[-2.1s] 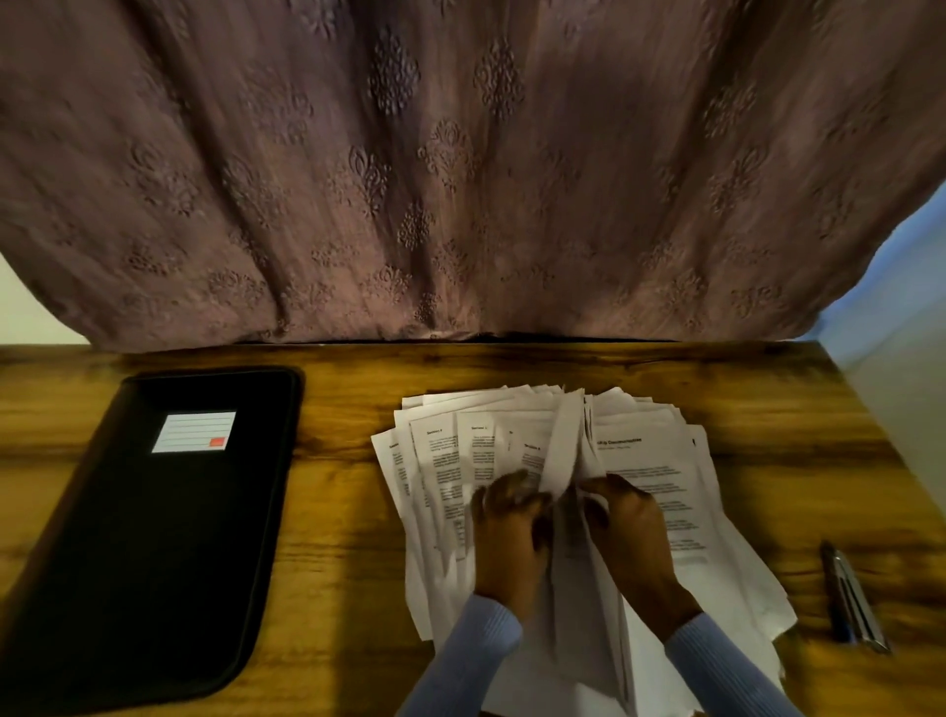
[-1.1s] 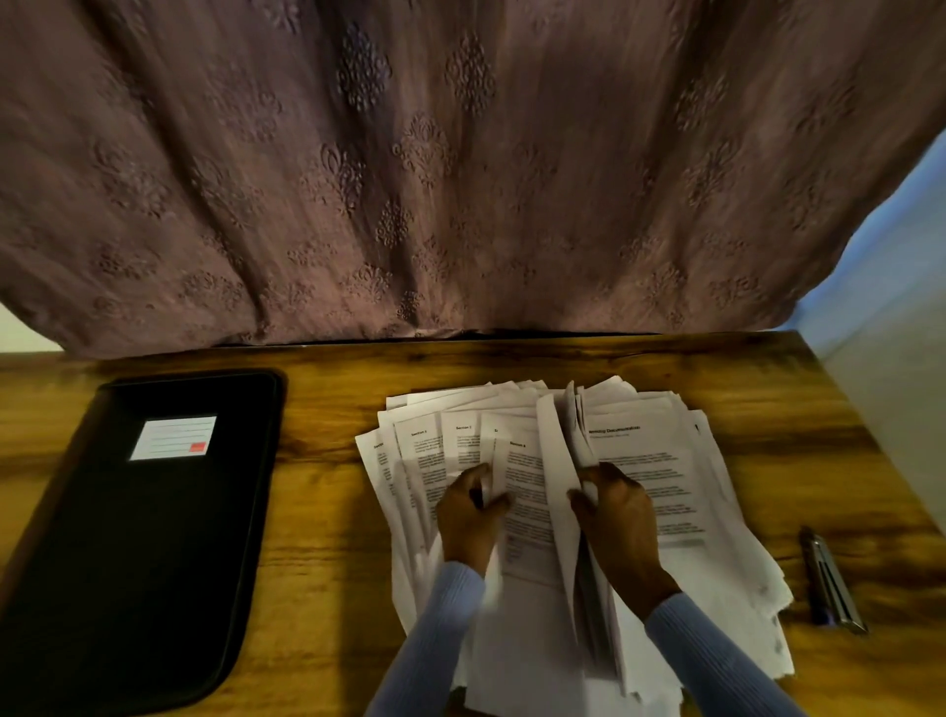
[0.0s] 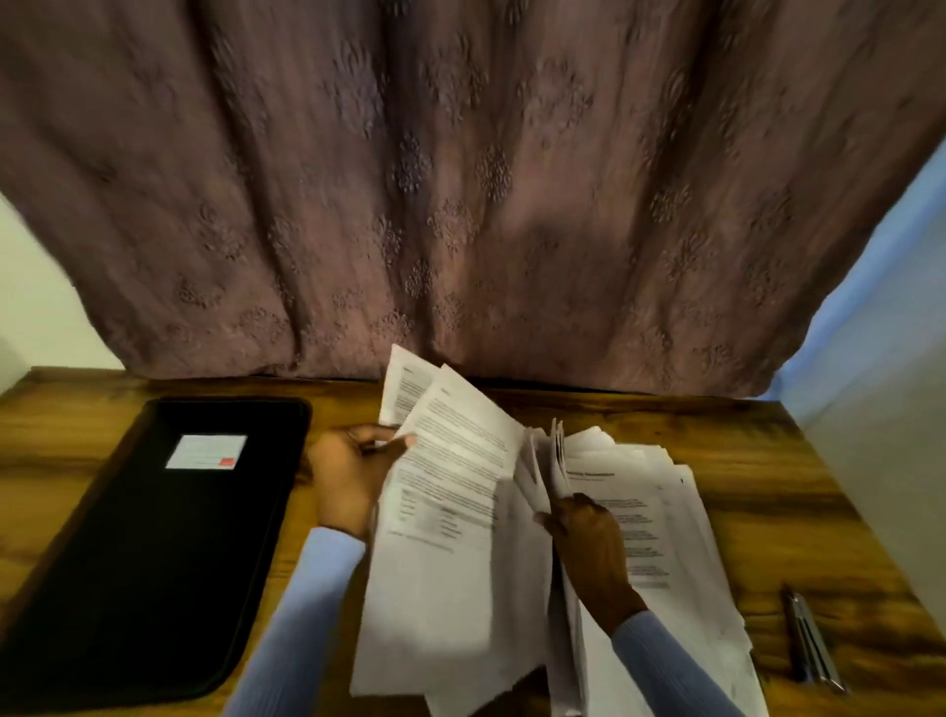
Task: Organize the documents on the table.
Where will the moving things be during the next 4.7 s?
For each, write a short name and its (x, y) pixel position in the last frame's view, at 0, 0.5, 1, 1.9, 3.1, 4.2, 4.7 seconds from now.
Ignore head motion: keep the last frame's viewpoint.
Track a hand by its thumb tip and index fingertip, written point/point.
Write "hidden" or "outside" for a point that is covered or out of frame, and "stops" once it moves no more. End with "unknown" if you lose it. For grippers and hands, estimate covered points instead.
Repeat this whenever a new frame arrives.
internship documentation paper packet: (458, 540) (433, 490) (515, 606) (491, 603) (469, 468) (513, 524) (513, 523)
left hand: (409, 440)/(402, 436) (336, 434)/(323, 435) (430, 545)/(419, 541) (386, 551)/(396, 543) (389, 505)/(394, 478) (441, 484)/(416, 458) (438, 493)/(425, 469)
right hand: (533, 502)/(548, 513) (599, 472)/(603, 454) (476, 531)/(483, 536) (401, 548)/(413, 540) (558, 498)/(568, 467) (608, 506)/(624, 456) (613, 516)/(623, 458)

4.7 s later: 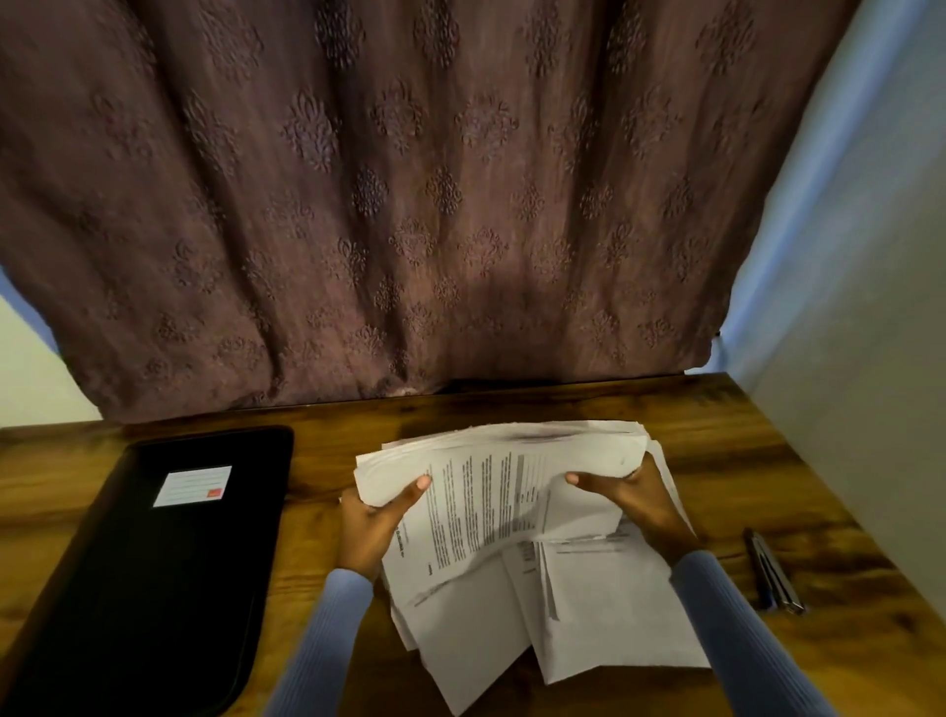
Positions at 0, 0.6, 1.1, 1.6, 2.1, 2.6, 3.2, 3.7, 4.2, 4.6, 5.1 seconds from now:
internship documentation paper packet: (495, 500) (494, 500) (494, 492) (467, 452) (490, 450) (488, 453) (487, 456) stops
left hand: (424, 484)/(410, 464) (426, 487)/(412, 470) (423, 473)/(416, 463) (466, 375)/(429, 373) (429, 405)/(420, 382) (441, 425)/(431, 412) (444, 444)/(437, 424) (442, 445)/(432, 427) (456, 448)/(437, 424) (448, 437)/(435, 426) (444, 448)/(433, 426)
right hand: (579, 475)/(587, 431) (565, 483)/(577, 445) (567, 469)/(579, 435) (501, 421)/(500, 387) (529, 430)/(535, 395) (524, 447)/(539, 409) (517, 440)/(529, 410) (561, 371)/(558, 338) (471, 420)/(484, 345) (478, 408)/(477, 341) (548, 375)/(553, 362)

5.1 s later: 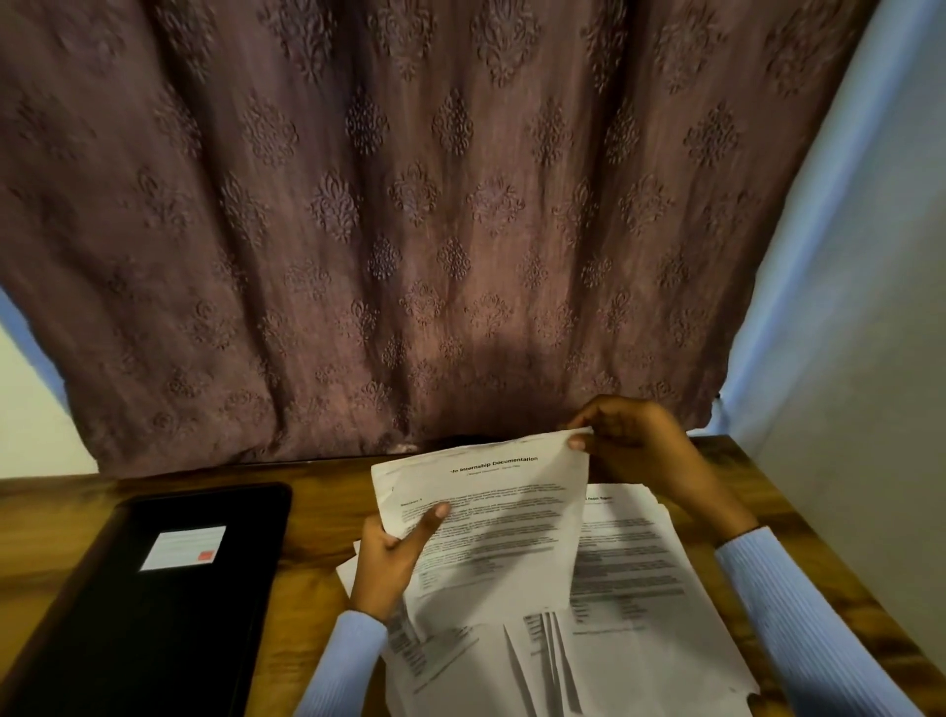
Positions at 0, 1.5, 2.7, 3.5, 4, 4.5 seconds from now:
internship documentation paper packet: (488, 525) (479, 509) (470, 551) (459, 559) (461, 556) (468, 556)
left hand: (451, 518)/(438, 491) (366, 428)/(365, 416) (334, 600)/(333, 598) (355, 654)/(352, 646) (362, 656)/(359, 647) (378, 670)/(375, 658)
right hand: (556, 446)/(560, 431) (561, 519)/(553, 495) (575, 501)/(581, 495) (568, 595)/(575, 571) (579, 606)/(584, 568) (583, 602)/(595, 578)

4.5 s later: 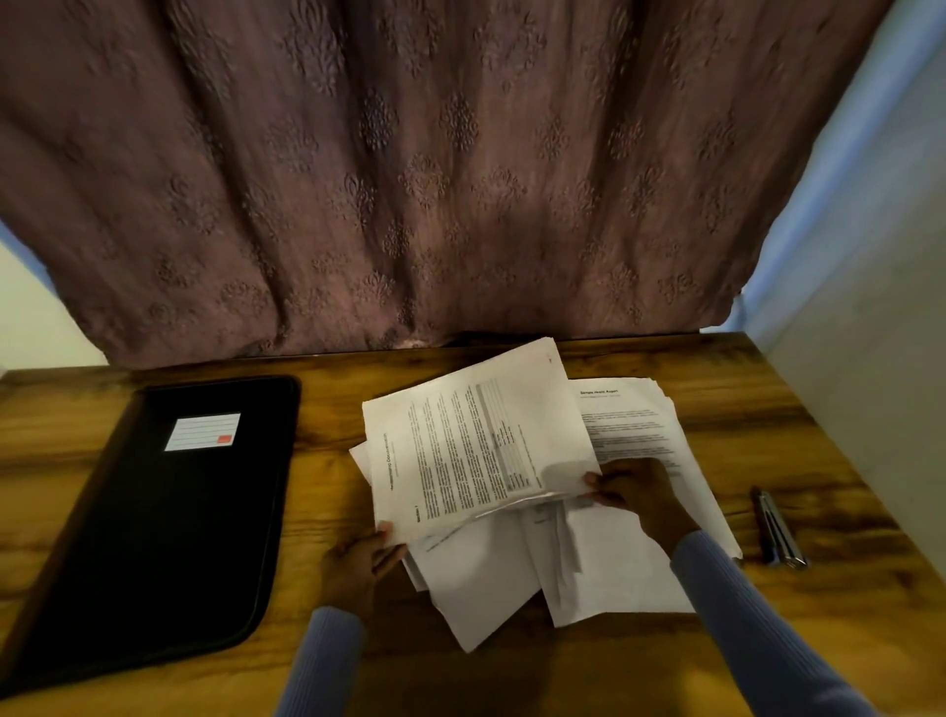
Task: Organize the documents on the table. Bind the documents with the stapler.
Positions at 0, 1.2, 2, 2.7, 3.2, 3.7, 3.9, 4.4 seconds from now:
metal stapler: (778, 528) (778, 528) (663, 494) (582, 575) (572, 581) (563, 581) (561, 589) (567, 602)
internship documentation paper packet: (476, 441) (522, 440) (548, 455) (536, 452) stops
left hand: (393, 535)/(390, 525) (503, 551)/(483, 532) (530, 560)/(508, 537) (520, 559)/(504, 543) (515, 552)/(498, 536) (512, 555)/(494, 536) (514, 556)/(499, 536) (509, 555)/(487, 535)
right hand: (585, 482)/(598, 461) (708, 509)/(707, 494) (658, 473)/(669, 460) (584, 580)/(567, 565) (559, 561)/(550, 579) (542, 546)/(530, 573) (532, 556)/(518, 575) (541, 553)/(538, 595)

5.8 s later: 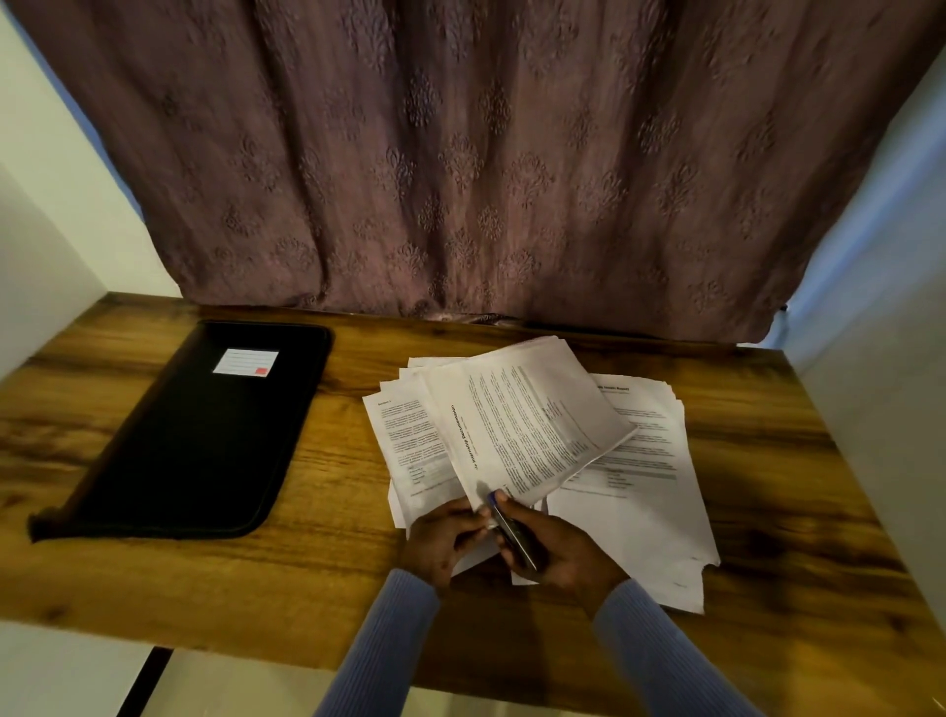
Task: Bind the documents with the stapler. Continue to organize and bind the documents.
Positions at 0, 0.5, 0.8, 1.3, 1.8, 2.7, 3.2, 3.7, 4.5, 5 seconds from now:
metal stapler: (511, 532) (517, 537) (520, 540) (522, 545) (534, 553) (774, 553) (804, 579) stops
internship documentation paper packet: (525, 420) (529, 431) (529, 432) (526, 432) (522, 434) (611, 452) (591, 447) (541, 367) (522, 388) (537, 388)
left hand: (490, 516)/(487, 502) (493, 490)/(493, 490) (507, 495)/(495, 486) (509, 503)/(493, 492) (494, 499)/(483, 500) (616, 542)/(601, 507) (571, 514)/(558, 480) (498, 322)/(496, 299) (491, 360)/(476, 340) (508, 340)/(496, 326)
right hand: (490, 500)/(489, 520) (489, 502)/(490, 513) (491, 504)/(492, 513) (492, 514)/(497, 518) (504, 515)/(507, 537) (731, 560)/(767, 535) (673, 499)/(675, 471) (564, 378)/(595, 330) (560, 389)/(572, 357) (579, 375)/(586, 348)

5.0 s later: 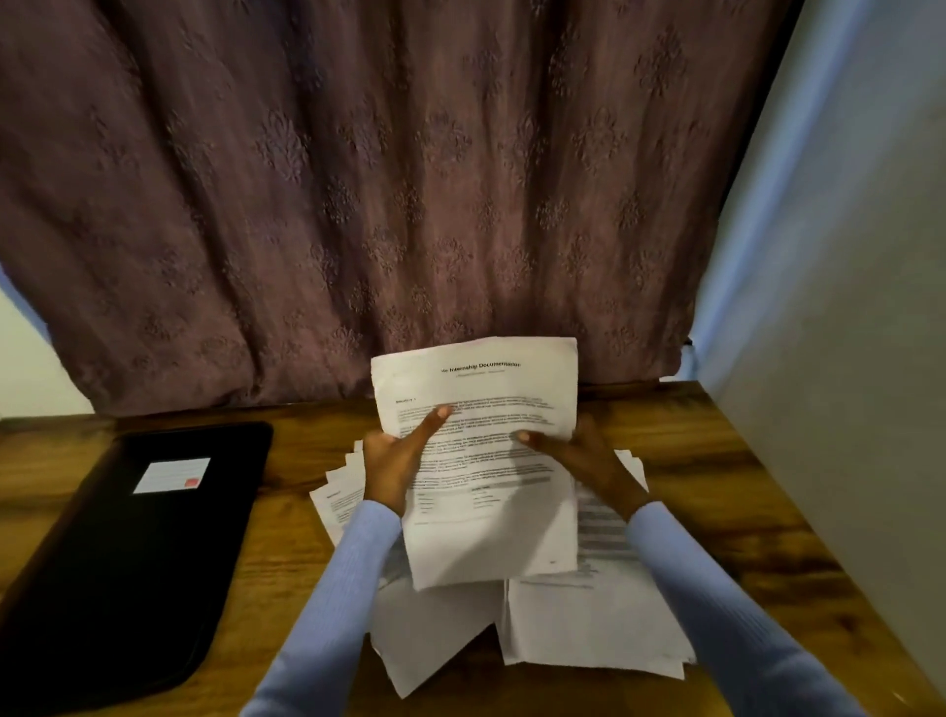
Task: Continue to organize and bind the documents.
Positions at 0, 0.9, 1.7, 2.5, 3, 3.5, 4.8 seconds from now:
metal stapler: (753, 602) (753, 602) (753, 602) (748, 597) (776, 592) (799, 589) (799, 589)
internship documentation paper packet: (482, 458) (642, 530) (638, 537) (626, 538) (672, 537) (683, 533) (683, 533)
health report paper stack: (591, 584) (546, 550) (475, 546) (458, 547) (458, 547) (472, 551) (486, 552)
left hand: (448, 415)/(435, 403) (515, 518)/(477, 497) (595, 544)/(576, 517) (571, 537)/(574, 510) (631, 553)/(633, 525) (467, 546)/(452, 510) (412, 533)/(398, 497)
right hand: (521, 438)/(523, 411) (678, 497)/(677, 478) (670, 488)/(681, 464) (752, 614)/(747, 596) (774, 582)/(760, 568) (510, 556)/(499, 535) (443, 499)/(453, 474)

